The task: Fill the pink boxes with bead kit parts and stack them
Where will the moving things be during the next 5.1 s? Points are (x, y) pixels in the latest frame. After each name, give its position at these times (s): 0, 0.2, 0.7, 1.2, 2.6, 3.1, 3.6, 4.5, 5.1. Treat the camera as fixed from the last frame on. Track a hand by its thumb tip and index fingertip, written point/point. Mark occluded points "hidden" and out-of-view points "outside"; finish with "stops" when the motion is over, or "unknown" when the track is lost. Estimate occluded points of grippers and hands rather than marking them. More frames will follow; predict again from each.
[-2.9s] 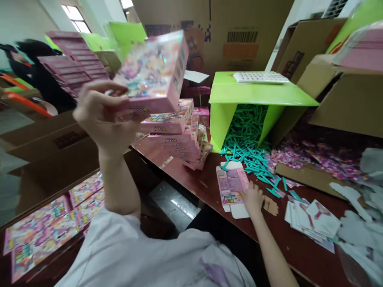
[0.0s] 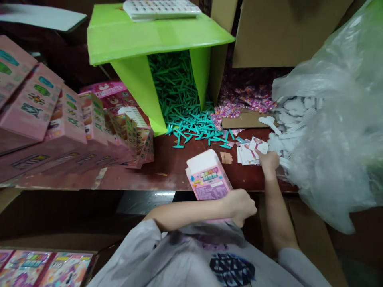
pink bead kit box: (209, 180) (219, 193) (218, 194) (218, 200) (218, 200) (216, 200) stops
white picture card: (258, 148) (258, 148) (260, 147) (247, 153) hidden hidden hidden hidden hidden
white pegboard: hidden hidden hidden hidden (264, 105) (253, 141) (219, 163) (226, 172) hidden
small bag of colorful beads: hidden hidden hidden hidden (247, 118) (224, 160) (217, 162) (202, 165) hidden
teal plastic tool: hidden hidden hidden hidden (216, 143) (215, 173) hidden hidden hidden
left hand: (243, 222)/(243, 218) (238, 237)/(237, 232) (233, 242)/(235, 233) (229, 157)/(236, 151) (221, 147)/(222, 147) (218, 176)/(213, 174) (211, 172)/(212, 165) (191, 162)/(190, 160) (206, 176)/(207, 184)
right hand: (256, 150)/(265, 155) (264, 150)/(269, 150) (267, 153)/(268, 154) (256, 155)/(250, 146) (256, 120)/(257, 120) (241, 154)/(243, 155) (223, 171)/(225, 171) (220, 175)/(225, 175) (227, 179)/(222, 175)

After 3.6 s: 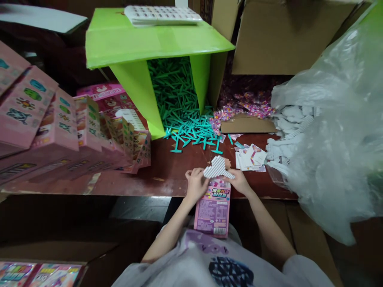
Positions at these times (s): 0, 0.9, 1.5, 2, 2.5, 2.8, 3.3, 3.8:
pink bead kit box: (213, 209) (211, 207) (211, 209) (210, 214) (211, 219) (213, 218) (207, 224) hidden
white pegboard: (218, 168) (225, 178) hidden hidden hidden hidden hidden hidden
small bag of colorful beads: (215, 168) (200, 171) hidden hidden hidden hidden hidden hidden
left hand: (209, 177)/(210, 171) (189, 167)/(188, 165) (204, 182)/(205, 190) (200, 193)/(199, 187) (202, 203)/(204, 197) (204, 198)/(206, 195) (193, 210)/(195, 208) outside
right hand: (222, 177)/(224, 177) (219, 181)/(223, 181) (225, 185)/(221, 181) (224, 193)/(224, 194) (221, 200)/(223, 201) (223, 201)/(226, 203) (214, 212)/(210, 196) unknown

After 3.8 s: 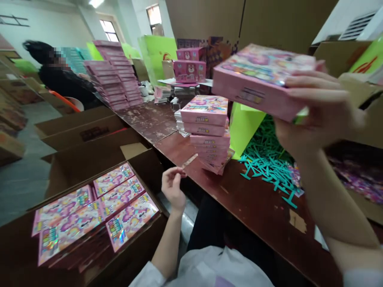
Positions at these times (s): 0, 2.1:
left hand: (178, 173)/(179, 169) (245, 199)/(245, 195)

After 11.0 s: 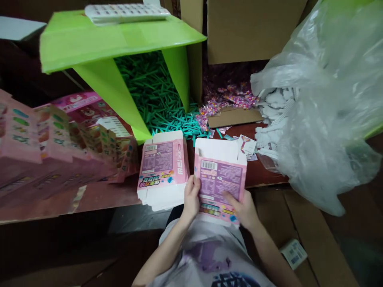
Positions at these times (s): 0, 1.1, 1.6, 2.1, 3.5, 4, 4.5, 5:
pink bead kit box: (219, 182) (229, 221) (228, 228) (228, 211) (234, 179) (223, 159) (230, 178) (230, 178)
left hand: (203, 184)/(206, 183) (226, 188)/(226, 188) (227, 195)/(223, 201) (225, 182)/(224, 182) (219, 183)/(213, 168) (212, 168)/(201, 165) (215, 176)/(215, 169) (215, 177)/(216, 170)
right hand: (229, 190)/(228, 183) (244, 193)/(245, 198) (241, 181)/(240, 184) unknown

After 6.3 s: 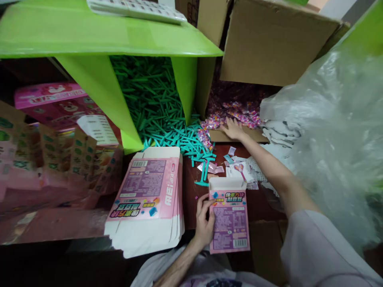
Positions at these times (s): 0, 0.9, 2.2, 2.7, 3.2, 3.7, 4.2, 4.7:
pink bead kit box: (229, 217) (229, 217) (230, 207) (229, 217) (229, 214) (226, 240) (220, 247) (219, 251)
bunch of bead bags: (233, 116) (227, 118) hidden (226, 136) (229, 136) (232, 142) stops
white picture card: hidden hidden (241, 173) (241, 173) (241, 173) (241, 173) (228, 199) (229, 205)
left hand: (213, 210)/(216, 202) (213, 211)/(217, 204) (214, 211)/(217, 203) (212, 210)/(217, 203) (210, 210)/(212, 198) (216, 223)/(212, 203) (211, 217)/(208, 212) (208, 180)/(203, 177)
right hand: (223, 129)/(229, 121) (202, 127)/(210, 118) unknown

